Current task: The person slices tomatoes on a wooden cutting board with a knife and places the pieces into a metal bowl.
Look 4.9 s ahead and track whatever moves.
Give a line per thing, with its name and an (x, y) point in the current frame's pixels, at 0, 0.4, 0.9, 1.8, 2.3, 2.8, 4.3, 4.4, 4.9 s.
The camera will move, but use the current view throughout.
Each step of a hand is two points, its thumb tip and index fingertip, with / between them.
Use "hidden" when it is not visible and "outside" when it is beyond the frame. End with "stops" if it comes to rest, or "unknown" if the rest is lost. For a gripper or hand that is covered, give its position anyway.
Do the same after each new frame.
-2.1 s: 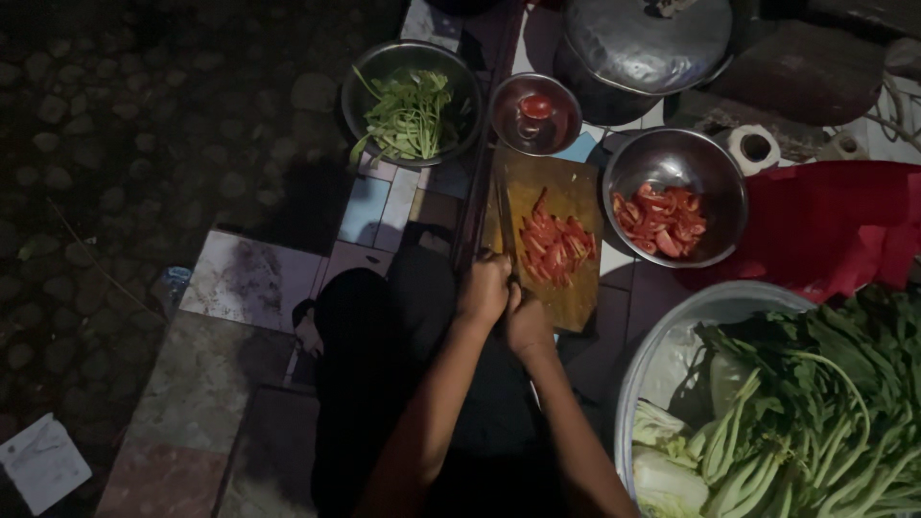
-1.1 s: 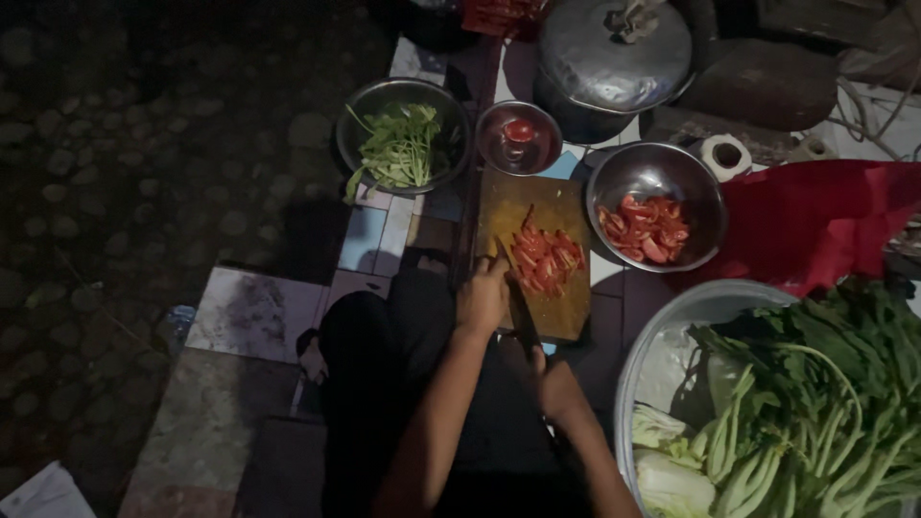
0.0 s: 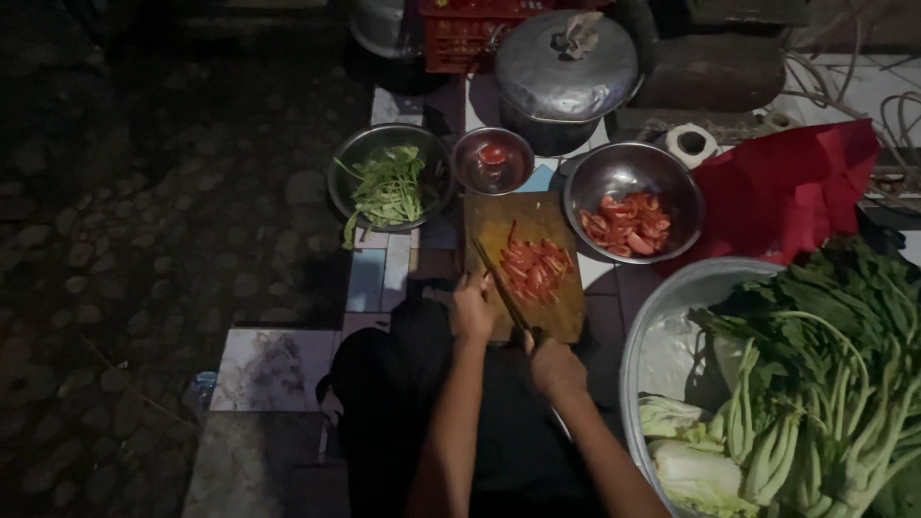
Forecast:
long kitchen knife: (505, 296) (505, 293) (508, 272) (506, 326) (526, 324) (511, 341) (501, 314) (501, 313) (494, 303)
red tomato half: (492, 154) (492, 154) (492, 154) (492, 154) (492, 154) (484, 178) hidden hidden (483, 309)
left hand: (491, 282)/(483, 277) (484, 294)/(487, 284) (498, 293)/(494, 285) (461, 279)/(453, 266) (484, 181)/(488, 168) (487, 179)/(476, 159) (487, 298)/(483, 287) (487, 300)/(482, 290) (485, 301)/(482, 299)
right hand: (529, 335)/(544, 355) (528, 330)/(543, 344) (525, 313)/(534, 324) (540, 375)/(552, 385) (541, 364)/(558, 355) (551, 361)/(564, 359) (523, 374)/(528, 369) (520, 375)/(525, 372) (511, 363)/(520, 361)

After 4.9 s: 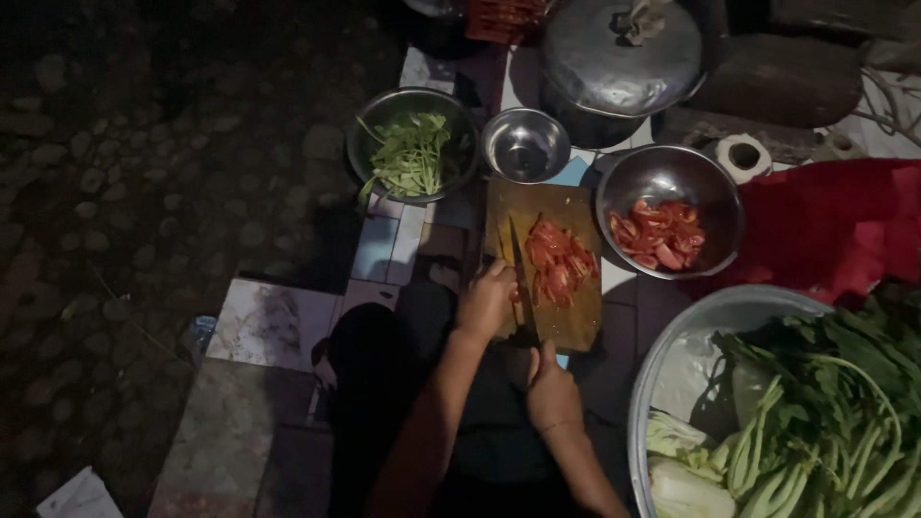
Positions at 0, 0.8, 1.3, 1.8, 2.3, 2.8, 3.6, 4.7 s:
long kitchen knife: (524, 288) (517, 264) (510, 266) (530, 328) (523, 302) (532, 313) (523, 310) (510, 297)
left hand: (515, 285)/(512, 282) (503, 290)/(510, 288) (508, 290)/(513, 281) (509, 287)/(506, 273) (511, 292)/(506, 268) (512, 296)/(504, 268) (511, 304)/(500, 269) (510, 303)/(496, 271)
right hand: (533, 351)/(542, 349) (525, 319)/(534, 310) (520, 318)/(532, 312) (547, 384)/(557, 378) (541, 354)/(551, 343) (552, 367)/(563, 364) (541, 366)/(550, 366) (525, 345)/(537, 336)

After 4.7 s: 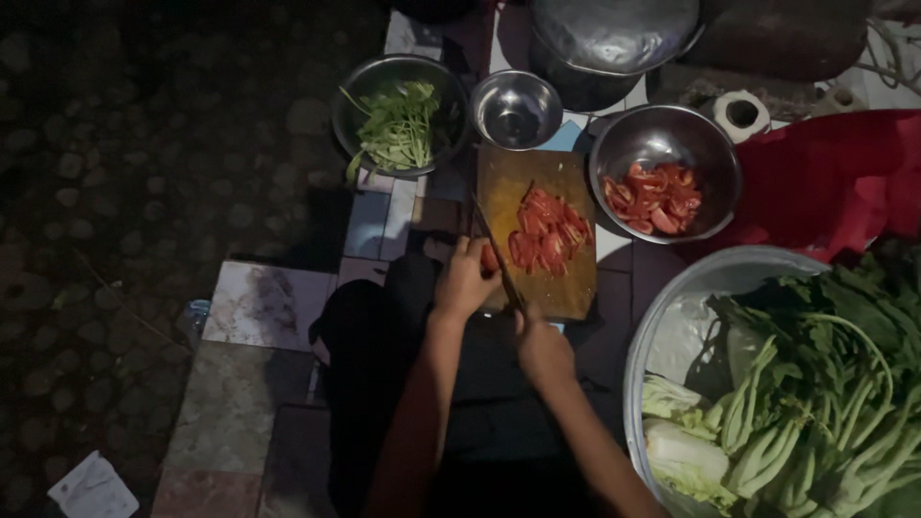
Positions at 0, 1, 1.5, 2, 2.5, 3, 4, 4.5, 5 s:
long kitchen knife: (501, 266) (495, 228) (538, 295) (523, 285) (516, 279) (493, 227) (523, 291) (509, 235) (512, 262)
left hand: (501, 273)/(486, 240) (501, 272)/(488, 240) (503, 267)/(494, 236) (506, 269)/(504, 241) (506, 272)/(504, 248) (500, 267)/(498, 244) stops
right hand: (517, 314)/(529, 305) (510, 269)/(521, 262) (562, 346)/(568, 333) (544, 344)/(553, 342) (536, 334)/(546, 327) (509, 278)/(523, 269) (544, 339)/(553, 338) (526, 283)/(539, 284) (533, 311)/(545, 310)

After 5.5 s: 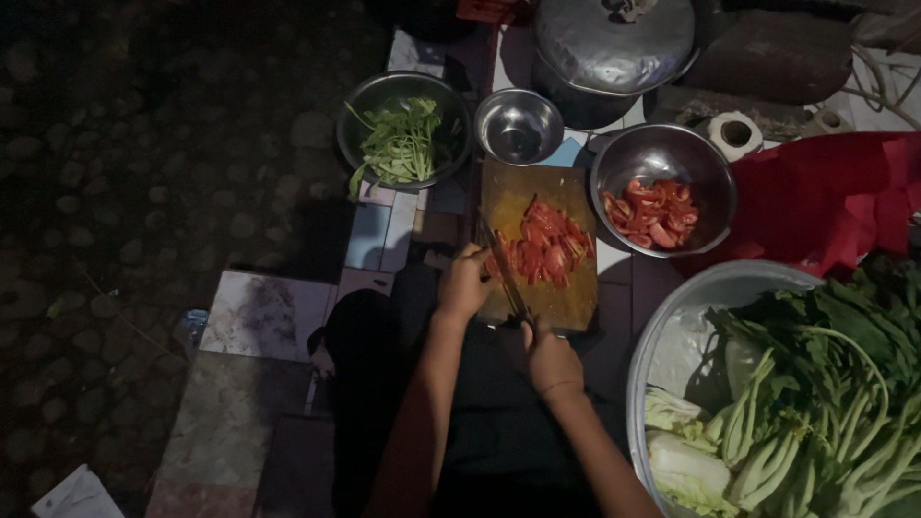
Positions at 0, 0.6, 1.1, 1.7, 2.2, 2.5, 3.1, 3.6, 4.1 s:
long kitchen knife: (508, 279) (496, 254) (507, 281) (528, 333) (524, 321) (512, 291) (496, 251) (522, 289) (512, 255)
left hand: (498, 281)/(494, 247) (493, 280)/(492, 252) (489, 277)/(489, 249) (495, 276)/(489, 247) (494, 276)/(491, 252) (492, 273)/(490, 252) (492, 275)/(487, 261) (503, 273)/(500, 254) (496, 274)/(495, 266)
right hand: (525, 326)/(536, 324) (508, 291)/(520, 299) (526, 328)/(533, 333) (555, 392)/(565, 395) (546, 377)/(560, 382) (529, 334)/(541, 332) (511, 290)/(526, 287) (542, 339)/(558, 332) (528, 302)/(540, 309)

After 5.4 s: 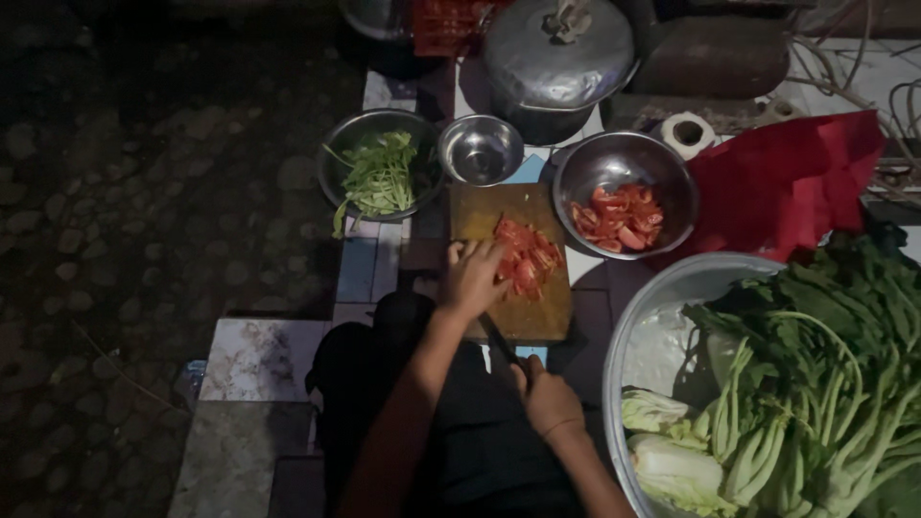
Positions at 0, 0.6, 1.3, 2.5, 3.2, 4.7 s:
long kitchen knife: (497, 337) (497, 327) (507, 303) (503, 320) (499, 335) (478, 282)
thick tomato wedge: hidden (503, 247) (479, 289) (478, 299) stops
left hand: (505, 281)/(502, 246) (514, 252)/(496, 225) (474, 278)/(465, 283) (481, 316)/(473, 284) (481, 319)/(470, 287) (485, 313)/(470, 296)
right hand: (515, 366)/(526, 365) (521, 362)/(531, 361) (526, 348)/(539, 351) (525, 369)/(540, 374) (521, 392)/(531, 392) (495, 328)/(511, 320)

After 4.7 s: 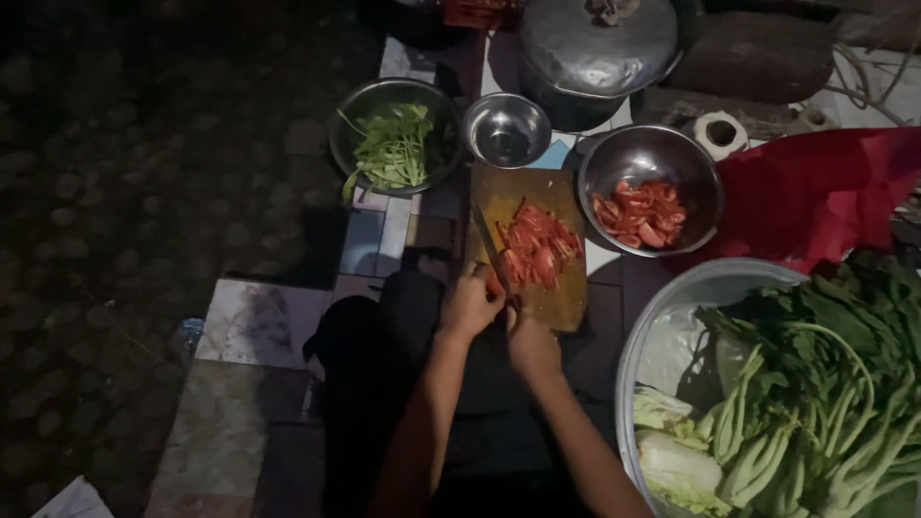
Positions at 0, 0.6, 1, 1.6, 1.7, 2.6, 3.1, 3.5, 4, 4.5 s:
long kitchen knife: (497, 263) (507, 281) (505, 276) (505, 296) (508, 300) (495, 269) (519, 336) (485, 271) (497, 269) (498, 283)
right hand: (510, 311)/(527, 304) (528, 332)/(542, 339) (525, 323)/(537, 321) (529, 356)/(541, 357) (529, 357)/(539, 359) (511, 316)/(527, 314) (545, 385)/(558, 383) (505, 310)/(524, 302) (521, 307)/(531, 305) (517, 333)/(530, 331)

